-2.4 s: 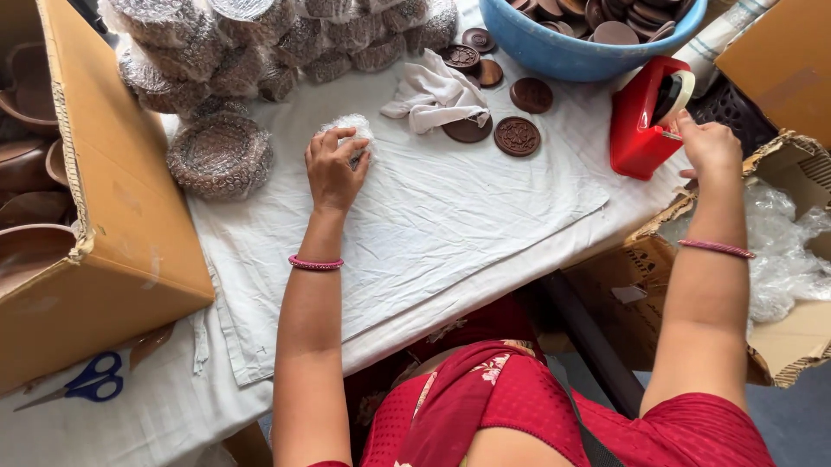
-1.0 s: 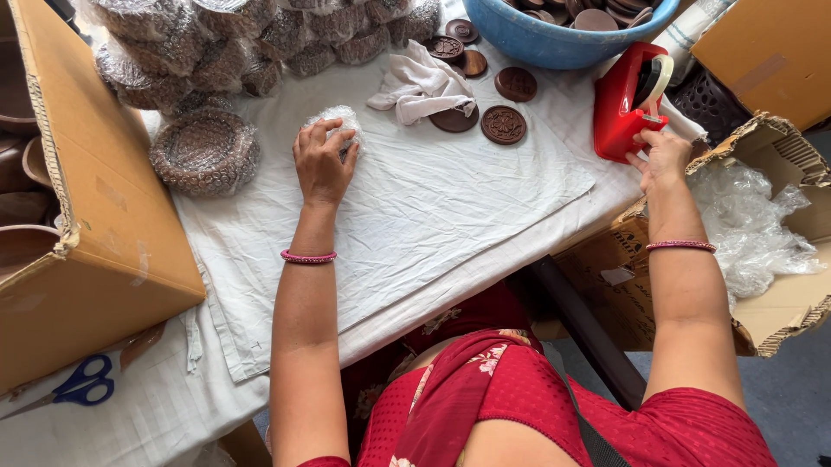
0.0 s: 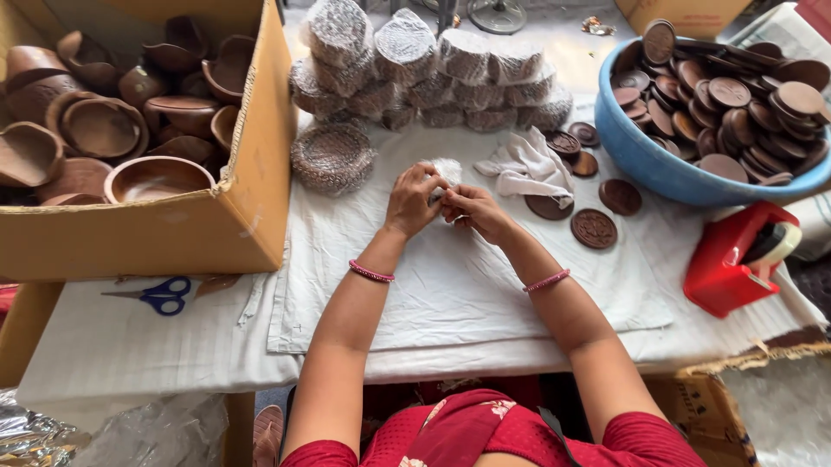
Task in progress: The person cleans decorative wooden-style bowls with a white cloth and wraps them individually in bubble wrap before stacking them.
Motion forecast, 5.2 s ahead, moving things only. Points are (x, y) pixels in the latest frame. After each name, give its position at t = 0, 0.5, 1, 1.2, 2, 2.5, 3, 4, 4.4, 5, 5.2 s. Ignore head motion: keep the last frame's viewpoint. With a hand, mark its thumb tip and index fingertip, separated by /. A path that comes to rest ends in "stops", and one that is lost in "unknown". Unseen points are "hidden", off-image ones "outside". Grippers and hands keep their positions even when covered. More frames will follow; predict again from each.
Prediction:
left hand: (447, 198)/(444, 184) (447, 196)/(442, 174) (444, 199)/(444, 184) (444, 200)/(445, 184) (442, 203)/(447, 187) (448, 201)/(444, 185) (449, 204)/(448, 182) (419, 162)/(419, 149) (426, 170)/(420, 152) stops
right hand: (448, 192)/(445, 203) (450, 189)/(448, 200) (449, 192)/(448, 204) (451, 199)/(447, 205) (447, 201)/(467, 193) (453, 207)/(468, 201) (455, 208)/(460, 193) (427, 192)/(463, 134) (427, 199)/(463, 140) stops

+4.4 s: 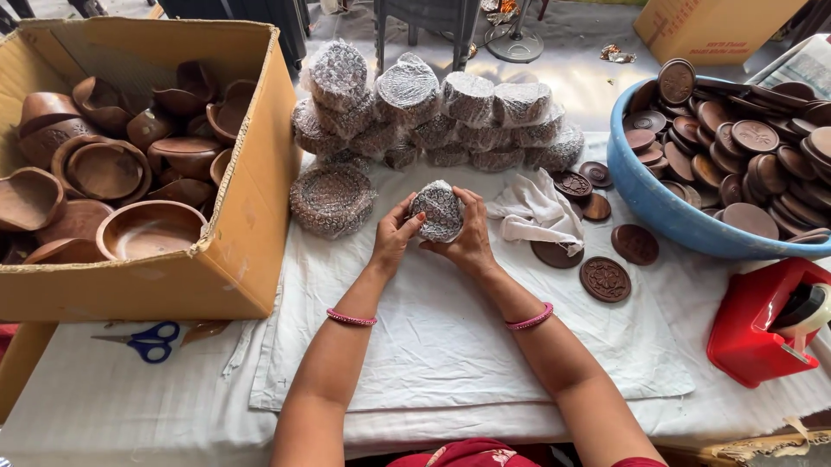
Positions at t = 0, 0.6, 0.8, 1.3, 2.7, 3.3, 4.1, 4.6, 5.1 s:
bubble-wrapped round wooden piece: (436, 213) (435, 213) (433, 216) (456, 134) (414, 59) (410, 57) (404, 65) stops
left hand: (420, 214)/(417, 194) (420, 211)/(420, 195) (421, 216)/(416, 194) (412, 200)/(431, 203) (445, 216)/(446, 214) (447, 217)/(448, 216) (448, 223)/(450, 218) (448, 231)/(442, 221) unknown
right hand: (421, 244)/(457, 185) (420, 246)/(452, 187) (421, 250)/(451, 186) (434, 164)/(486, 113) (390, 87)/(435, 26) (392, 82)/(429, 33) (411, 287)/(391, 260) outside (450, 248)/(441, 248)

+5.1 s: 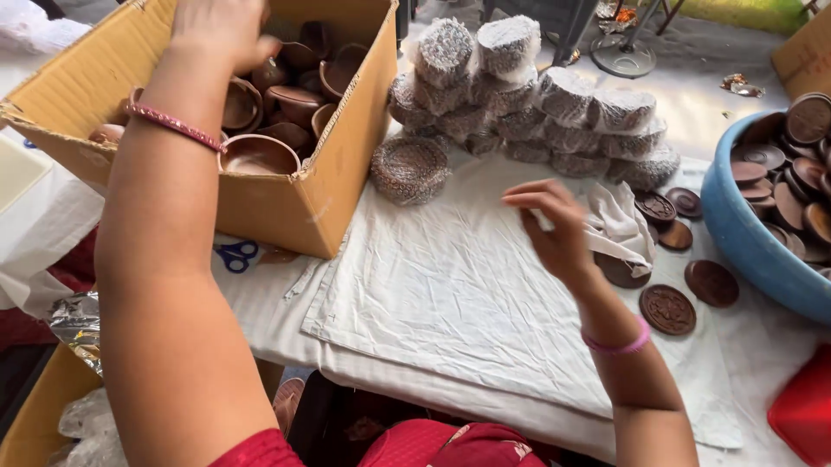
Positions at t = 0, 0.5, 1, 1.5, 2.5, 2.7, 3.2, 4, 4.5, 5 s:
round wooden bowl: (257, 160) (257, 151) (246, 39) (487, 192) (538, 177) (518, 182) (513, 199) (538, 200) (520, 205) (521, 206)
white wiping cloth: (615, 226) (615, 226) (615, 226) (637, 203) (550, 187) (591, 161) (560, 151) (564, 188) (546, 175) (550, 173)
right hand: (518, 209)/(510, 206) (481, 236)/(476, 231) (480, 238)/(475, 233) (546, 192)/(550, 183) (494, 218)/(500, 185) (536, 192)/(556, 161) (520, 177)/(533, 145) (568, 190)/(572, 175) (514, 203)/(528, 179) (533, 201)/(546, 176)

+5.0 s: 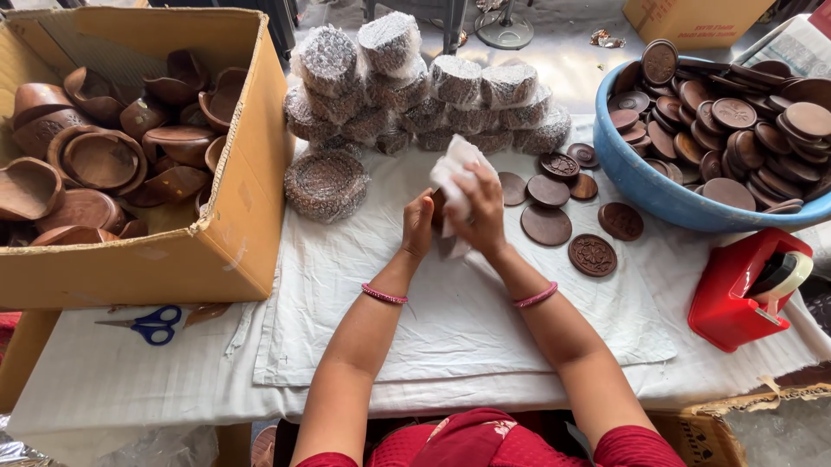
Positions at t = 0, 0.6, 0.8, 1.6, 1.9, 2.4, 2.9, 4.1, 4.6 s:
round wooden bowl: (445, 208) (456, 196) (448, 202) (454, 203) (436, 209) (431, 196) (437, 214) (455, 213) (451, 198)
white wiping cloth: (460, 176) (477, 197) (462, 179) (474, 196) (452, 176) (458, 199) (457, 191) (479, 194) (465, 220)
left hand: (427, 199)/(431, 212) (423, 195)/(432, 208) (426, 195)/(437, 207) (432, 200)/(441, 210) (404, 194)/(434, 184) (388, 184)/(426, 183) (393, 184)/(444, 181) (411, 183)/(455, 189) (391, 186)/(421, 174)
right hand: (455, 201)/(461, 173) (475, 186)/(479, 169) (461, 198)/(467, 172) (472, 186)/(475, 169) (419, 227)/(421, 193) (444, 205)/(471, 163) (423, 235)/(422, 195) (473, 179)/(478, 175) (448, 223)/(461, 219)

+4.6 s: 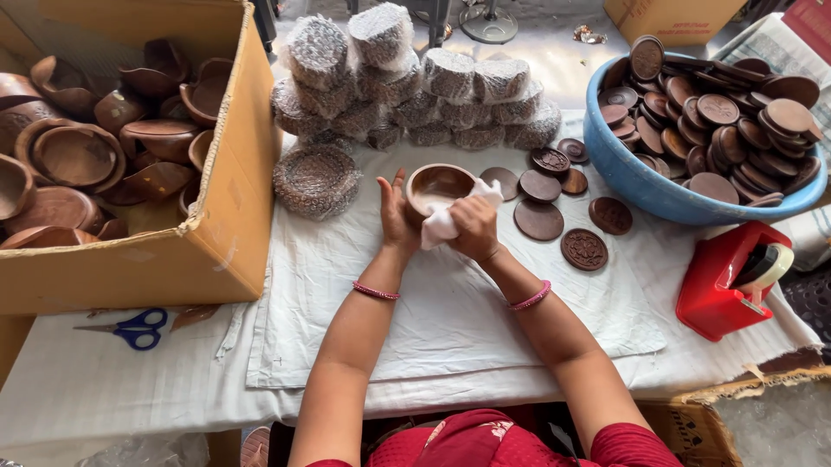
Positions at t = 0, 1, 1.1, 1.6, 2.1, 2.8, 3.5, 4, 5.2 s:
white wiping cloth: (454, 215) (444, 200) (446, 210) (453, 199) (450, 202) (445, 227) (431, 227) (430, 225) (439, 223)
left hand: (378, 181)/(408, 169) (388, 178)/(420, 170) (388, 178)/(421, 171) (399, 179)/(429, 171) (400, 178)/(434, 174) (416, 189)/(436, 185) (389, 179)/(422, 177) (404, 179)/(437, 183) (421, 178)/(443, 169)
right hand: (436, 219)/(450, 215) (427, 209)/(431, 191) (426, 215)/(429, 200) (435, 209)/(436, 179) (433, 215)/(429, 201) (447, 187)/(437, 192) (415, 228)/(426, 212) (417, 216)/(427, 205) (438, 199)/(431, 204)

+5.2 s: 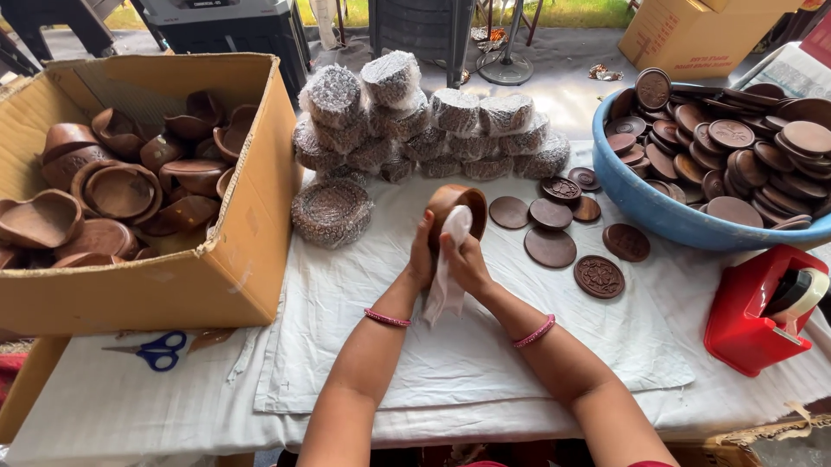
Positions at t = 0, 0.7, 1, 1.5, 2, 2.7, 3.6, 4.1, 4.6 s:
white wiping cloth: (449, 256) (455, 236) (475, 234) (466, 212) (452, 225) (491, 224) (455, 236) (462, 239) (467, 234)
left hand: (431, 213)/(453, 205) (416, 210)/(443, 207) (431, 213)/(455, 210) (429, 214)/(451, 207) (430, 213)/(438, 201) (460, 233)/(458, 212) (442, 219)/(438, 212) (445, 220)/(432, 206) (438, 214)/(430, 201)
right hand: (447, 233)/(442, 238) (451, 242)/(443, 234) (464, 229)/(466, 222) (458, 231)/(457, 210) (451, 244)/(442, 232) (475, 222)/(479, 200) (452, 247)/(442, 239) (452, 238)/(454, 235) (458, 237)/(462, 219)

